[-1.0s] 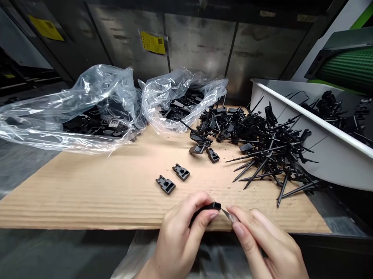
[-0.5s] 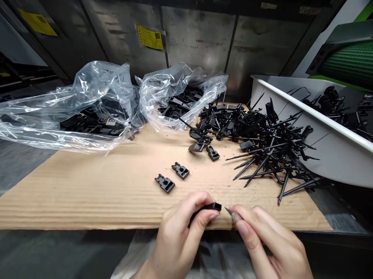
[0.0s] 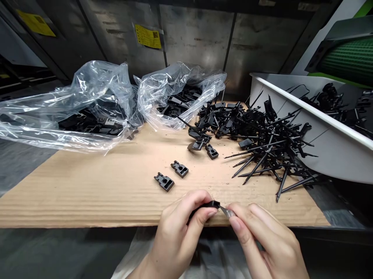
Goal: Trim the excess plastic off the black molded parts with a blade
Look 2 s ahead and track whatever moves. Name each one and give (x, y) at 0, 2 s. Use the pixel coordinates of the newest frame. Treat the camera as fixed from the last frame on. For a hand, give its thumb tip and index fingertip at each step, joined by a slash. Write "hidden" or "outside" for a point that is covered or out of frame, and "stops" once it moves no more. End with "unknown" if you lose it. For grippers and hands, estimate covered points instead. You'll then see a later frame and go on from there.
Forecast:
left hand: (207, 210)/(214, 205) (207, 205)/(221, 201)

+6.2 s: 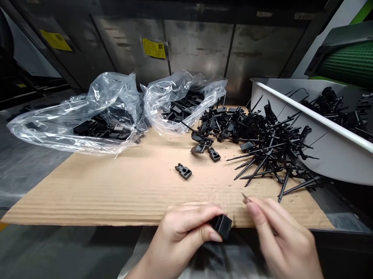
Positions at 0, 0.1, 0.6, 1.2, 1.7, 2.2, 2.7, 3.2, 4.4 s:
small metal trimming blade: (246, 199) (251, 204) (232, 218) (246, 210) (243, 215) (230, 211) (227, 216) (228, 256) (234, 224)
black molded buckle: (220, 226) (219, 222) (220, 216) (221, 210) (213, 204) (215, 210) (218, 216) (219, 217) (224, 227)
left hand: (223, 225)/(236, 218) (223, 224)/(236, 219) (222, 222)/(231, 211) (221, 217)/(231, 206) (215, 214)/(220, 204) (217, 213)/(228, 210) (222, 218)/(236, 219) (217, 219)/(232, 215) (213, 226)/(233, 224)
right hand: (248, 219)/(239, 214) (253, 218)/(244, 211) (238, 218)/(233, 236) (239, 214)/(233, 218) (254, 227)/(243, 216) (236, 223)/(228, 215) (232, 224)/(226, 241) (227, 252)/(224, 277) (235, 228)/(257, 262)

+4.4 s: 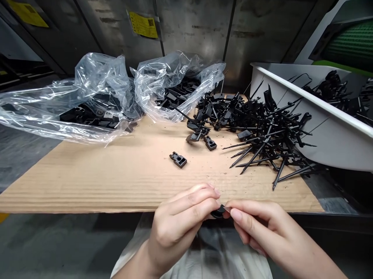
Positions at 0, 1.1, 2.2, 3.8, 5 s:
small metal trimming blade: (227, 208) (233, 216) (235, 229) (228, 212) hidden
left hand: (206, 211)/(225, 209) (206, 197)/(220, 211) (211, 203)/(225, 204) (206, 208)/(221, 213) (207, 207)/(223, 205)
right hand: (228, 212)/(248, 243) (242, 229)/(233, 217) (237, 234)/(226, 222) (230, 207)/(223, 229) unknown

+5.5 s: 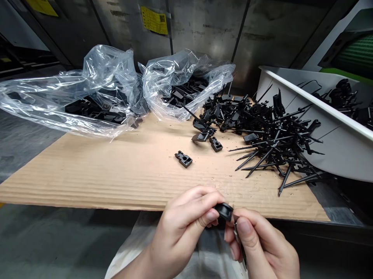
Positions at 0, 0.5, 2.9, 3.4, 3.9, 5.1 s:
small metal trimming blade: hidden (232, 222) hidden hidden (232, 210) (243, 203)
black molded buckle: (184, 159) (184, 159) (184, 159) (206, 191) (221, 204) (223, 209)
left hand: (215, 210)/(232, 212) (216, 207)/(229, 216) (92, 109)/(99, 100) (206, 195)/(213, 184) (217, 208)/(229, 198) (229, 213)/(239, 208)

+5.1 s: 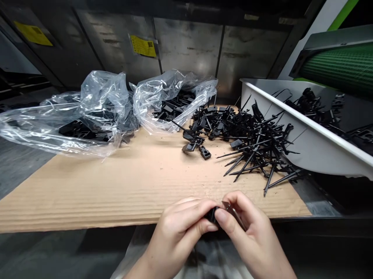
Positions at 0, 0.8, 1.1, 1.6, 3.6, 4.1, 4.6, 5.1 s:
small metal trimming blade: (228, 207) (220, 205) (219, 203) (219, 205) outside outside (268, 206) (214, 250)
black molded buckle: (212, 215) (206, 204) (206, 205) (206, 206) hidden hidden hidden hidden
black branched plastic runner: hidden hidden hidden hidden outside outside (216, 171) (193, 202)
black molded buckle: hidden hidden hidden hidden hidden hidden (195, 167) (181, 186)
black molded buckle: hidden hidden hidden hidden hidden hidden (212, 148) (198, 186)
flat black molded tab: hidden hidden hidden hidden hidden hidden (239, 212) (190, 256)
left hand: (215, 218)/(225, 211) (207, 212)/(218, 202) (208, 211)/(219, 206) (207, 214)/(217, 206) unknown
right hand: (219, 210)/(223, 215) (227, 216)/(219, 206) (226, 215)/(216, 205) (226, 215)/(217, 206) outside unknown

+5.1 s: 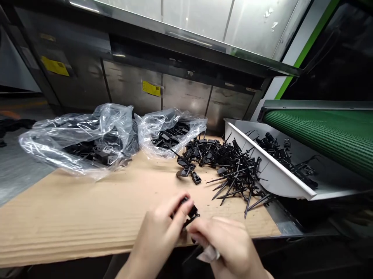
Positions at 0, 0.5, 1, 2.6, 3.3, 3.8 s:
small metal trimming blade: (209, 253) (247, 254) (268, 171) (210, 218) (212, 234) (210, 225)
black branched plastic runner: (190, 222) (206, 210) hidden (253, 169) stops
black molded buckle: (177, 211) (156, 205) stops
black molded buckle: (192, 210) (165, 198) stops
flat black molded tab: (191, 260) (193, 230) (199, 216) (202, 223) (199, 221) (198, 223)
left hand: (185, 201)/(187, 197) (204, 218)/(196, 190) (194, 218)/(201, 220) (194, 228)/(201, 224) (193, 225)/(202, 224) (194, 212)/(194, 227)
right hand: (204, 240)/(189, 245) (218, 224)/(212, 215) (254, 167)/(253, 157) (218, 222)/(210, 222) (209, 241)/(205, 219) (222, 233)/(211, 222)

